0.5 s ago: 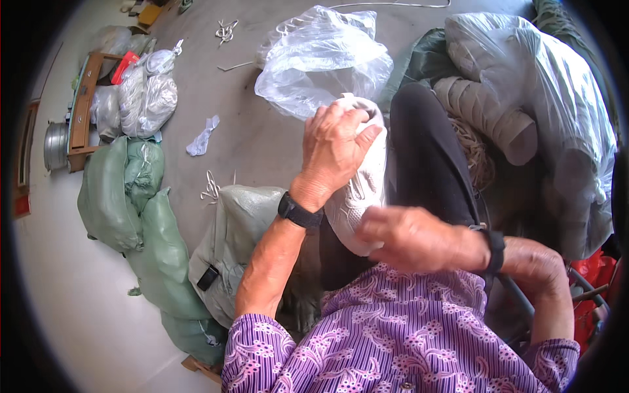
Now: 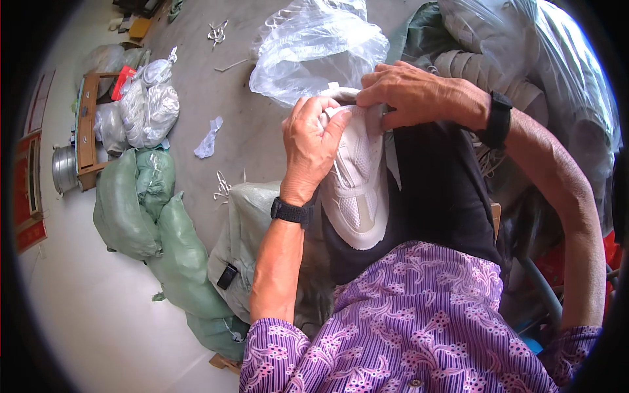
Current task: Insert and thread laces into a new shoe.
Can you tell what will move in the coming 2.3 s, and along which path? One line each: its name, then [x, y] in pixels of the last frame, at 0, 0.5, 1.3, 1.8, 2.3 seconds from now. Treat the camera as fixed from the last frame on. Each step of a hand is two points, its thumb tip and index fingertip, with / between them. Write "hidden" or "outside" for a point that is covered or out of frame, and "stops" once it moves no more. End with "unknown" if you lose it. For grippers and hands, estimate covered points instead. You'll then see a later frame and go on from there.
left hand: [346, 113]/[334, 107] [336, 108]/[335, 99] [330, 98]/[332, 96] [328, 108]/[329, 101] [317, 108]/[318, 103]
right hand: [383, 125]/[370, 109] [380, 122]/[369, 108] [370, 177]/[353, 154] [394, 209]/[385, 200] [458, 141]/[456, 135]

